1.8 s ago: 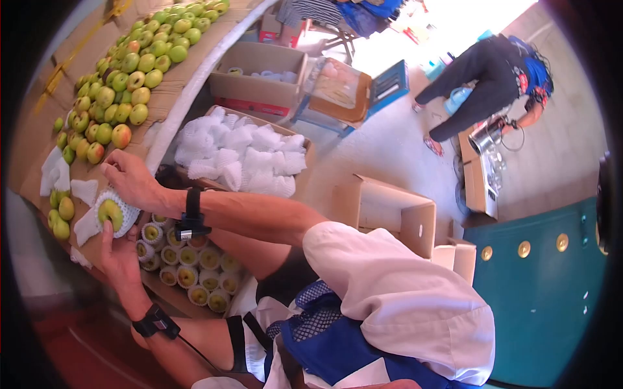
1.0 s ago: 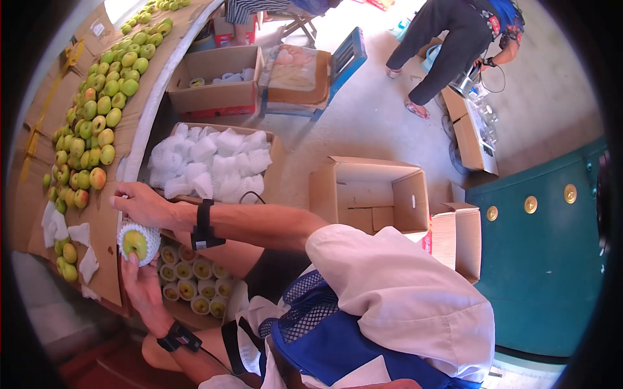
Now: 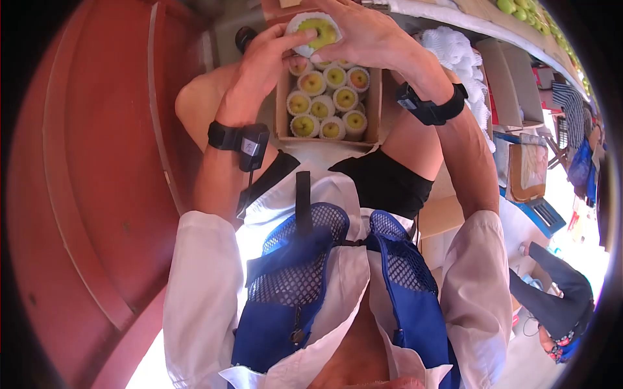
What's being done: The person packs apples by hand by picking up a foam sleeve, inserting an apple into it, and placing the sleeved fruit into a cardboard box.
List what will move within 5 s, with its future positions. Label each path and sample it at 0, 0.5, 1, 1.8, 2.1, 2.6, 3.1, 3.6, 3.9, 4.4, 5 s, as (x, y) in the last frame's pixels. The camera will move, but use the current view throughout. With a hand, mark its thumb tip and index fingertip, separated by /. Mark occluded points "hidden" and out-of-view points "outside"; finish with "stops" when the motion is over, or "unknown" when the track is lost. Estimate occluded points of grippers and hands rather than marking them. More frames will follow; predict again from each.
green apple in white foam sleeve: (314, 34) (299, 92) (324, 66) (357, 54) (357, 54) (357, 49) (356, 44) stops
left hand: (306, 33)/(310, 29) (302, 89)/(304, 87) (295, 79)/(297, 83) (293, 73)/(297, 74) (295, 72)/(299, 73) (283, 34)/(290, 31) outside outside outside outside outside
right hand: (313, 55)/(315, 3) (305, 107)/(300, 80) (327, 76)/(325, 55) (356, 57)/(360, 45) (358, 56)/(361, 49) (353, 37)/(359, 40) outside outside outside outside outside

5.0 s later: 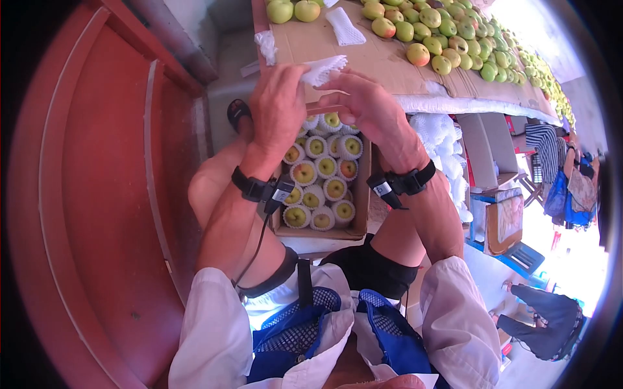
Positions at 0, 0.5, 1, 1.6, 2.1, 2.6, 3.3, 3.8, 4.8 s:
white foam net sleeve: (322, 70) (331, 79) (335, 69) (326, 82) (332, 81) (336, 83) (327, 85) (329, 85) (305, 81)
left hand: (296, 83)/(307, 70) (308, 90)/(324, 76) (332, 90)/(327, 64) (306, 74)/(321, 66) (322, 87)/(328, 73) (313, 78)/(327, 72) (311, 76)/(325, 73) (310, 79)/(314, 77) (295, 78)/(311, 61)
right hand: (341, 77)/(328, 82) (345, 81)/(333, 79) (342, 85)/(344, 68) (345, 79)/(330, 87) (363, 67)/(347, 71) (364, 71)/(343, 71) (355, 75)/(340, 75) (345, 82)/(338, 77) (340, 92)/(331, 79)

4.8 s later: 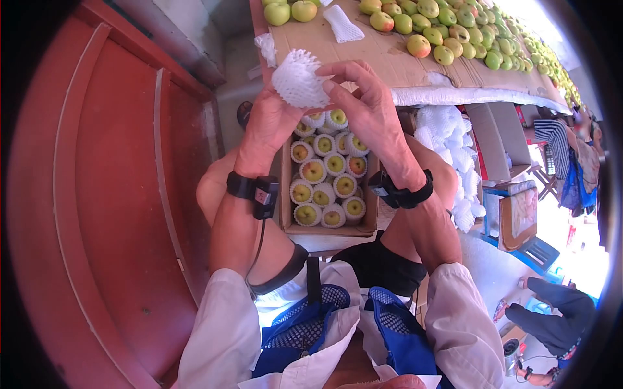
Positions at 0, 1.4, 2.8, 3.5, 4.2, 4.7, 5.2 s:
white foam net sleeve: (301, 80) (338, 84) (308, 56) (296, 54) (278, 57) (301, 61) (321, 67)
yellow-green apple with red blush: (419, 46) (419, 46) (386, 41) (346, 62) (326, 67) stops
left hand: (288, 78)/(305, 60) (297, 74)/(326, 73) (288, 46)/(301, 40) (274, 47)/(285, 42) (258, 52)/(269, 45) (275, 53)/(293, 45) (298, 61)/(318, 48)
right hand: (331, 87)/(322, 76) (356, 75)/(339, 72) (401, 41)/(392, 39) (346, 73)/(345, 47) (333, 82)/(327, 53) (337, 52)/(333, 49) (339, 46)/(329, 53)

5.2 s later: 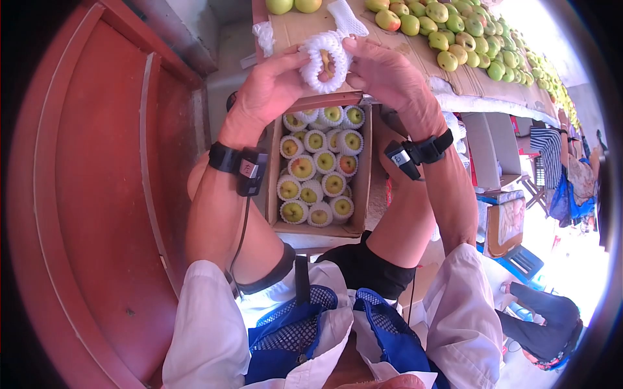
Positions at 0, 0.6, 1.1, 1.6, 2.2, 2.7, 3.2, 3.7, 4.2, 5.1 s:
white foam net sleeve: (325, 62) (332, 62) (334, 58) (333, 65) (334, 63) (338, 66) (343, 65) (340, 66) (353, 65) (356, 66)
yellow-green apple with red blush: (327, 65) (327, 65) (334, 59) (333, 61) (332, 57) (337, 58) (341, 58) (339, 59) (354, 58) (359, 62)
left hand: (302, 54)/(323, 41) (306, 43)/(316, 39) (314, 41)/(316, 50) (308, 48)/(305, 55) (306, 49)/(304, 52) (308, 50)/(310, 54) (311, 51)/(323, 57) (308, 49)/(315, 55) (338, 48)/(348, 57) (351, 62)/(360, 59)
right hand: (348, 42)/(335, 48) (346, 46)/(344, 55) (344, 41)/(345, 45) (343, 44)/(347, 45) (346, 46)/(347, 49) (354, 42)/(352, 45) (365, 32)/(361, 34) (374, 37)/(363, 42) (384, 43)/(377, 47) (401, 49)/(388, 50)

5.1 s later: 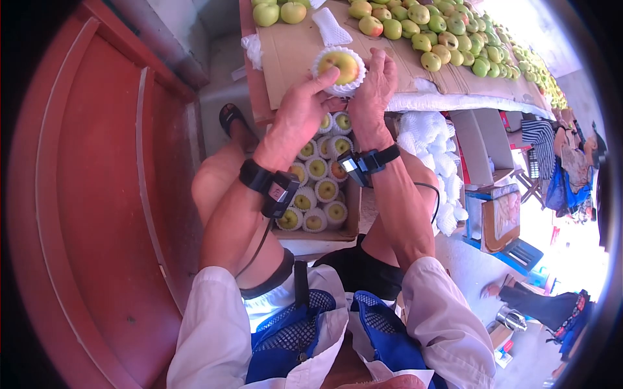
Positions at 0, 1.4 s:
white foam net sleeve: (339, 73) (317, 143)
yellow-green apple with red blush: (339, 69) (323, 142)
left hand: (332, 70)/(342, 66) (307, 123)/(290, 107)
right hand: (381, 54)/(370, 55) (316, 156)/(325, 126)

